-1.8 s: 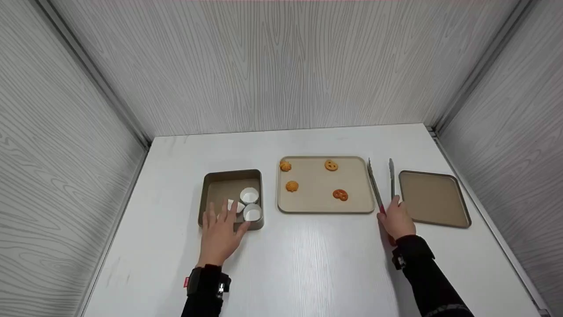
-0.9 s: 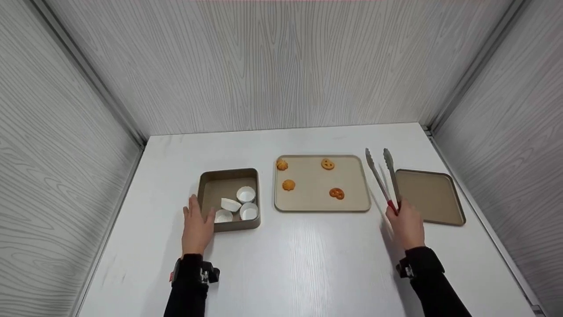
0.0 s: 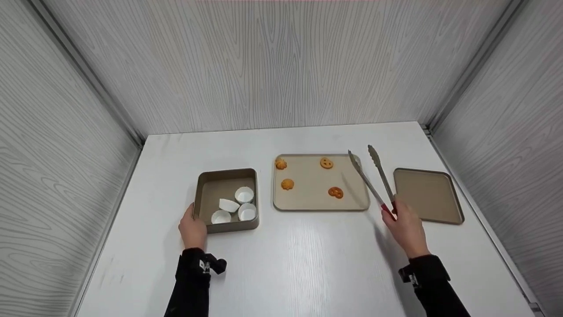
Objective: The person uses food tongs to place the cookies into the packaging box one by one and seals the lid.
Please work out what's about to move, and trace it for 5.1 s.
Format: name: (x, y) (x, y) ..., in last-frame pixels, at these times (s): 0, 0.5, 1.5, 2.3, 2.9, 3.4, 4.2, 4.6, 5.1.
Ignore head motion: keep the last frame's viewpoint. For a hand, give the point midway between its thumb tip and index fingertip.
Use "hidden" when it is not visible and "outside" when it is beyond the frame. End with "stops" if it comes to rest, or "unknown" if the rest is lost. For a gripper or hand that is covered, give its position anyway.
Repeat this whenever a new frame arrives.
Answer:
square metal tin box: (227, 200) (230, 209) (265, 231) (286, 242) (293, 248) stops
metal tongs with red handle: (376, 182) (374, 183) (368, 208) (366, 207) (365, 208) (365, 206) (364, 236) (358, 243) (354, 246)
brown pretzel-shaped cookie: (335, 192) (335, 192) (335, 192) (335, 192) (335, 193) (334, 190) (317, 220) (316, 232) (315, 238)
white paper cup liner: (229, 205) (231, 213) (264, 237) (286, 250) (292, 255) (296, 255) stops
left hand: (191, 204) (191, 207) (221, 224) (244, 239) (250, 244) (256, 248) stops
right hand: (384, 207) (385, 206) (383, 221) (383, 222) (382, 220) (383, 219) (390, 244) (383, 248) (381, 248)

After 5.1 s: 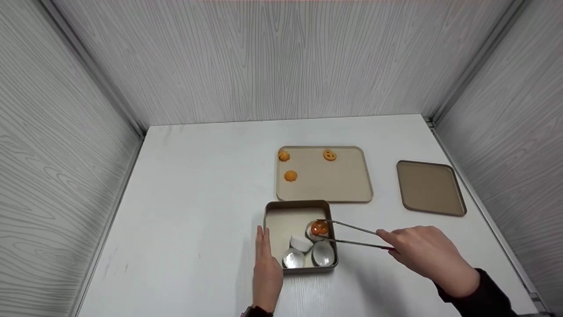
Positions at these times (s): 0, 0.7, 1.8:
metal tongs with red handle: (359, 236) (350, 234) (368, 205)
right hand: (386, 238) (377, 237) (388, 216)

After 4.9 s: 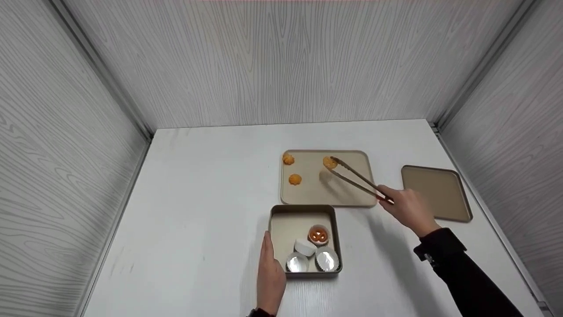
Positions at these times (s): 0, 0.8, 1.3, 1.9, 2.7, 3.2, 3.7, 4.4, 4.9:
metal tongs with red handle: (360, 180) (360, 236) (360, 246) (355, 253) (336, 245) (333, 240) (330, 238) (340, 214) (341, 198)
golden cookie with holes: (330, 163) (311, 224) (312, 238) (307, 247) (293, 240) (289, 233) stops
white paper cup liner: (305, 247) (305, 247) (305, 247) (301, 250) (288, 240) (283, 236) stops
right hand: (375, 192) (383, 240) (382, 251) (377, 256) (357, 246) (352, 240) (349, 241) (361, 220) (360, 210)

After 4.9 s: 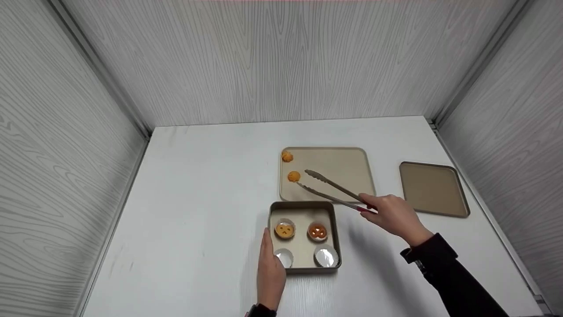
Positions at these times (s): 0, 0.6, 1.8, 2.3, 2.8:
metal tongs with red handle: (340, 194) (331, 191) (321, 189) (320, 189) (326, 191)
right hand: (359, 205) (351, 203) (339, 198) (336, 197) (341, 201)

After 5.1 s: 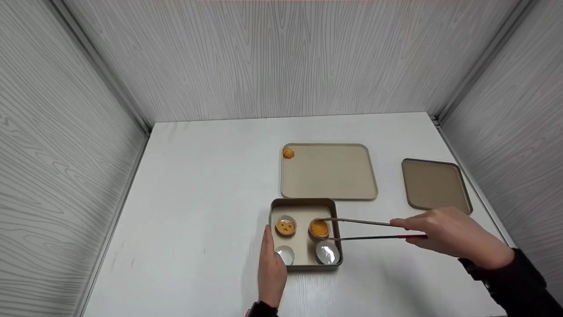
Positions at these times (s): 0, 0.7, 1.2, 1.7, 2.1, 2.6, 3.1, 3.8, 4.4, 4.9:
metal tongs with red handle: (370, 230) (381, 250) (378, 249) (372, 249) (371, 249) (374, 247) (375, 238) (376, 211) (366, 189) (346, 177)
round golden cookie: (318, 228) (330, 254) (330, 255) stops
right hand: (396, 228) (406, 247) (401, 246) (397, 246) (395, 246) (396, 244) (399, 237) (400, 214) (388, 195) (363, 184)

